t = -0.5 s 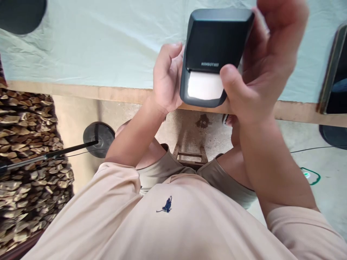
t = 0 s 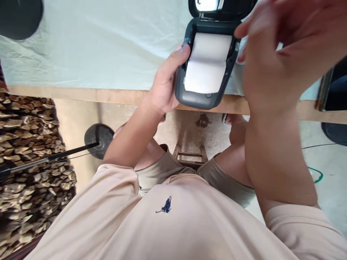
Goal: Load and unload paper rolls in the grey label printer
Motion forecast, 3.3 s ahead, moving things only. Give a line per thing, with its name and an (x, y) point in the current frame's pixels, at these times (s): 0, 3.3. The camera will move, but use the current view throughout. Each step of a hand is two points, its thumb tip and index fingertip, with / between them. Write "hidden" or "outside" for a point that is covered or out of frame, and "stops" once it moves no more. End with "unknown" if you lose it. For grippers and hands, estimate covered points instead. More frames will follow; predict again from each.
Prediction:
white paper roll: (209, 54) (330, 17)
left hand: (189, 44)/(208, 43) (197, 48)/(209, 45)

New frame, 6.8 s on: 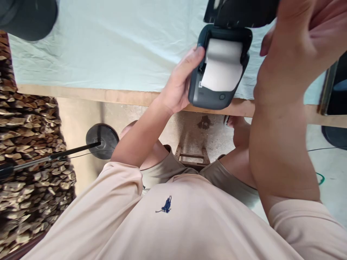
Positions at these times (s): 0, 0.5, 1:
grey label printer: (220, 70) (213, 73) (216, 68)
white paper roll: (223, 58) (222, 69) (290, 30)
left hand: (202, 47)/(217, 48) (210, 54)/(219, 50) (197, 47)/(219, 54)

